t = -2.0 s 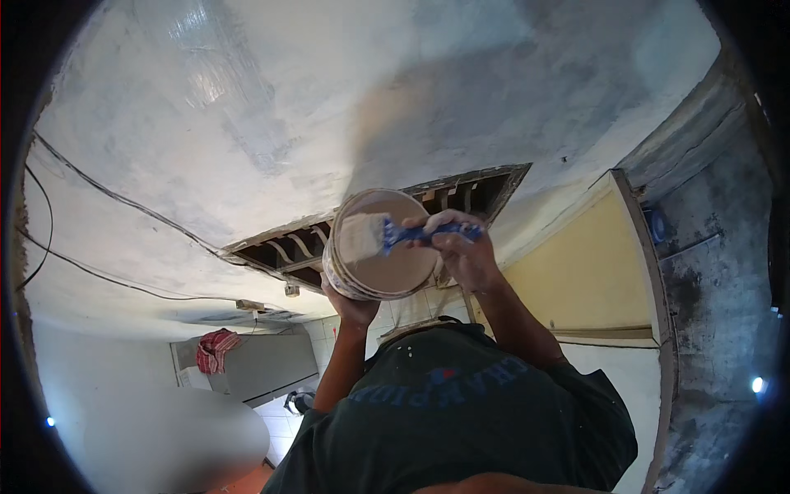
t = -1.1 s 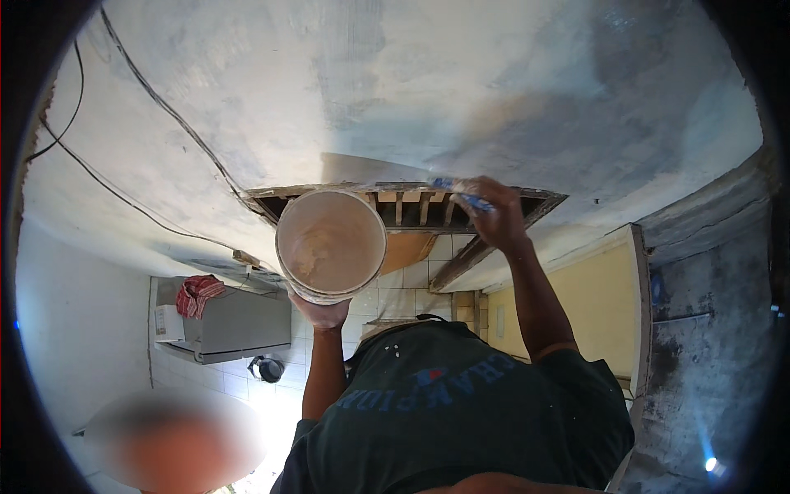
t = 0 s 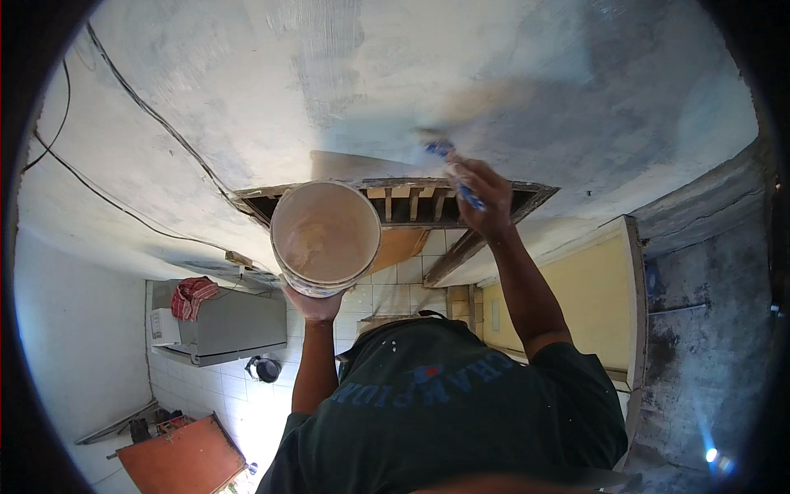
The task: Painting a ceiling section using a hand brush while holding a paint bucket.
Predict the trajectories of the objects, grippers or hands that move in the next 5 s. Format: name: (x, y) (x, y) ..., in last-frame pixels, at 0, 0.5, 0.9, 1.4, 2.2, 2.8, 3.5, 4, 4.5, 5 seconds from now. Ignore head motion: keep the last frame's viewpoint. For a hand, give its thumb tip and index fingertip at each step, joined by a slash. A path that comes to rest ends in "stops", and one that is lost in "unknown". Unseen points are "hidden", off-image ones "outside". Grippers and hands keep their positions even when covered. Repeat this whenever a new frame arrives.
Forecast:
white paint bucket: (325, 238) (325, 241) (327, 239) (329, 238) (334, 227) (341, 229) (345, 227) (340, 228) (363, 241) (350, 239)
blue-handled paintbrush: (449, 163) (489, 162) (510, 175) (512, 171) (487, 207) (498, 202) (492, 201) (535, 203) (416, 239) (397, 210)
left hand: (326, 279)/(308, 246) (352, 281)/(303, 251) (364, 280)/(309, 248) (295, 271)/(317, 244) (353, 266)/(319, 234) (379, 274)/(324, 234) (381, 271)/(329, 233) (376, 273)/(324, 233) (298, 259)/(325, 234) (294, 276)/(320, 248)
right hand: (447, 182)/(446, 171) (481, 183)/(488, 170) (506, 188)/(511, 183) (507, 190)/(510, 178) (491, 216)/(493, 211) (503, 220)/(498, 204) (496, 209)/(491, 196) (536, 214)/(537, 204) (428, 246)/(422, 234) (408, 209)/(407, 204)

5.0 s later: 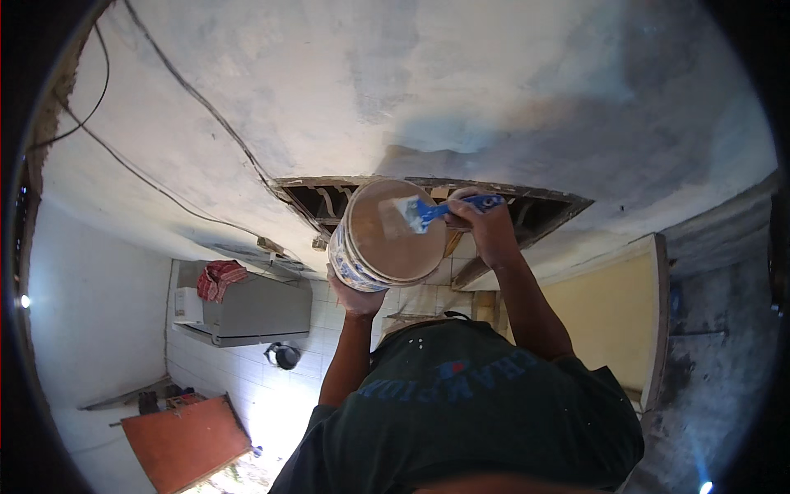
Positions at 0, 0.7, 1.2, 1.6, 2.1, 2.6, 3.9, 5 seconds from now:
white paint bucket: (388, 236) (428, 186) (394, 194) (375, 192) (388, 188) (374, 187) (344, 198) (318, 213)
blue-handled paintbrush: (438, 211) (561, 57) (510, 81) (549, 7) hidden (578, 61) (493, 127) outside
left hand: (329, 268)/(357, 242) (364, 218)/(405, 189) (386, 251)/(381, 201) (332, 232)/(372, 194) (425, 253)/(373, 199) (416, 249)/(364, 196) (321, 252)/(335, 211) (365, 254)/(308, 218)
right hand: (449, 211)/(448, 206) (570, 98)/(584, 66) (534, 113)/(505, 77) (559, 58)/(556, 37) (663, 15)/outside (588, 83)/(601, 60) (509, 138)/(496, 120) (502, 5)/outside

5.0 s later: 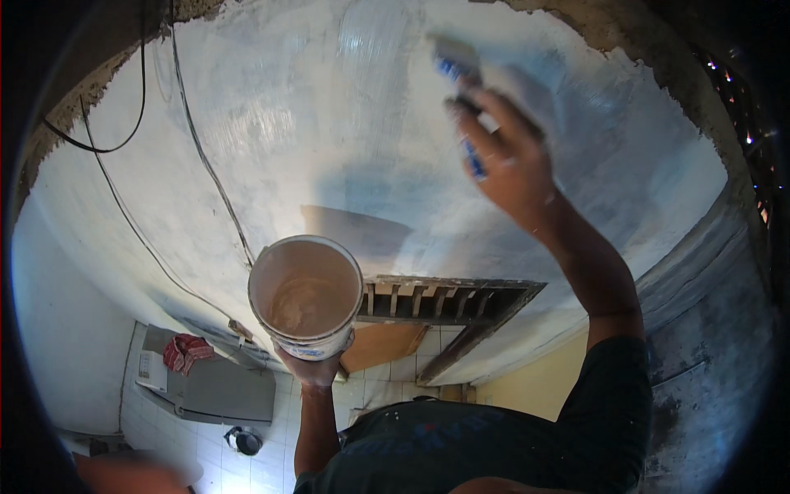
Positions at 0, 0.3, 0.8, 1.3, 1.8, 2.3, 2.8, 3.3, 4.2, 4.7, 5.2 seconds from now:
white paint bucket: (306, 296) (299, 306) (318, 314) (330, 322) (374, 288) (367, 257) (304, 275) (297, 281) (295, 270) (269, 279) (265, 274)
blue-handled paintbrush: (460, 99) (403, 273) (418, 246) (353, 349) (419, 238) (411, 84) (394, 83) (390, 211) (395, 82) (362, 227) (357, 165)
left hand: (346, 334)/(296, 300) (268, 347)/(294, 313) (310, 350)/(294, 321) (261, 345)/(278, 317) (329, 328)/(338, 287) (360, 305)/(347, 265) (266, 328)/(290, 288) (261, 333)/(284, 293) (259, 325)/(282, 284) (267, 339)/(262, 301) (237, 335)/(253, 288)
right hand: (464, 134)/(456, 116) (413, 281)/(408, 272) (431, 249)/(428, 238) (359, 347)/(341, 343) (444, 230)/(445, 225) (432, 127)/(417, 109) (395, 132)/(391, 116) (409, 228)/(399, 218) (420, 128)/(391, 110) (386, 245)/(372, 235) (368, 183)/(360, 174)

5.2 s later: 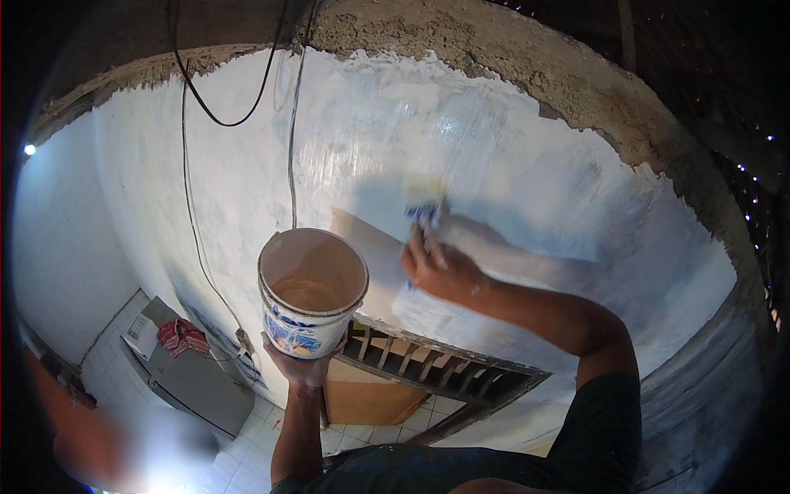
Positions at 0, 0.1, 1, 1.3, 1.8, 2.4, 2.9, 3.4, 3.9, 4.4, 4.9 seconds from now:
white paint bucket: (312, 291) (308, 292) (301, 302) (299, 308) (321, 328) (338, 336) (360, 325) (349, 321) (355, 317) (346, 318) (347, 321)
blue-handled paintbrush: (422, 226) (403, 258) (420, 280) (433, 232) (411, 302) (369, 350) (434, 294) (456, 311) (467, 273) (484, 281) (506, 272)
left hand: (267, 333)/(295, 299) (263, 330)/(296, 300) (320, 355)/(273, 322) (263, 343)/(294, 318) (261, 347)/(280, 323) (270, 342)/(295, 321) (294, 346)/(324, 325) (294, 347)/(318, 325) (359, 358)/(314, 320) (340, 355)/(311, 323) (331, 354)/(316, 321)
right hand: (427, 244)/(423, 234) (416, 263)/(407, 255) (431, 310)/(416, 296) (426, 267)/(425, 253) (418, 314)/(412, 303) (389, 354)/(375, 347) (462, 300)/(462, 294) (455, 330)/(452, 319) (459, 303)/(461, 292) (473, 312)/(472, 299) (500, 298)/(497, 283)

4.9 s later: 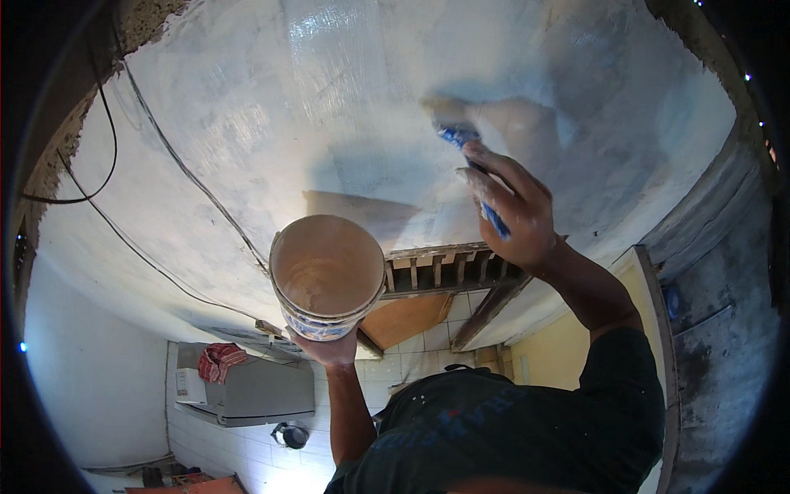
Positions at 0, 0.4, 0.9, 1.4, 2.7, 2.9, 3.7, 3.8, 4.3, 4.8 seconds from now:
white paint bucket: (327, 277) (321, 278) (318, 278) (321, 280) (345, 285) (356, 297) (378, 279) (382, 275) (357, 278) (342, 284)
blue-handled paintbrush: (469, 154) (441, 248) (446, 247) (460, 217) (410, 283) (385, 305) (446, 262) (454, 250) (484, 241) (442, 255)
left hand: (328, 320)/(299, 293) (286, 325)/(308, 285) (288, 325)/(309, 287) (321, 320)/(299, 298) (288, 325)/(305, 292) (286, 325)/(301, 293) (318, 315)/(340, 283) (321, 313)/(344, 282) (307, 320)/(325, 288) (300, 324)/(312, 294)
right hand: (475, 189)/(463, 172) (453, 275)/(443, 252) (453, 274)/(443, 256) (470, 251)/(457, 237) (434, 293)/(424, 280) (426, 322)/(397, 321) (471, 258)/(472, 254) (482, 248)/(483, 245) (493, 239)/(494, 236) (452, 279)/(443, 266)

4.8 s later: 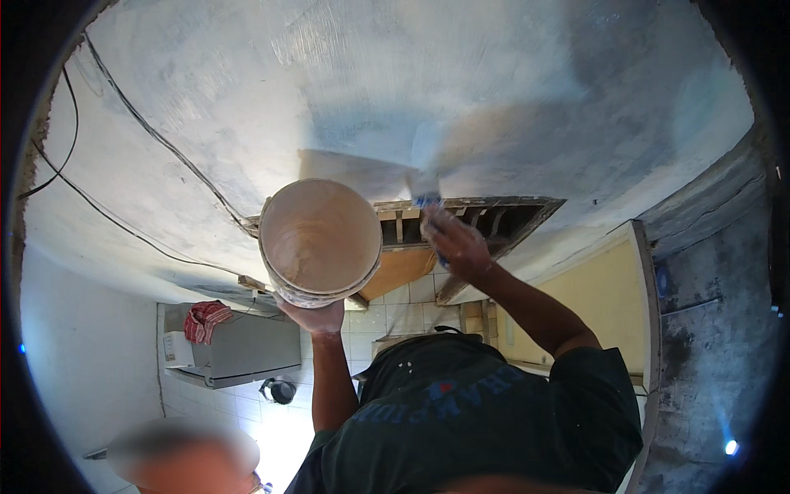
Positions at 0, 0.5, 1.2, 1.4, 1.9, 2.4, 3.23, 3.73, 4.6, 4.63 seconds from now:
white paint bucket: (320, 242) (315, 249) (315, 246) (316, 246) (310, 243) (308, 245) (294, 259) (290, 257) stops
blue-handled paintbrush: (430, 212) (444, 186) (429, 214) (414, 235) (435, 212) (458, 191) (406, 228) (403, 196) (390, 216) (392, 208)
left hand: (274, 288)/(288, 254) (270, 295)/(289, 260) (273, 293)/(286, 259) (270, 293)/(289, 257) (270, 292)/(290, 253) (271, 290)/(291, 252) (266, 307)/(281, 269) (260, 306)/(279, 267) (292, 307)/(272, 276) (314, 300)/(268, 277)
right hand: (439, 238)/(430, 224) (447, 220)/(440, 208) (434, 242)/(426, 232) (429, 256)/(419, 242) (442, 239)/(437, 226) (456, 225)/(452, 213) (415, 254)/(405, 236) (408, 229)/(394, 213) (407, 247)/(392, 227) (409, 240)/(393, 219)

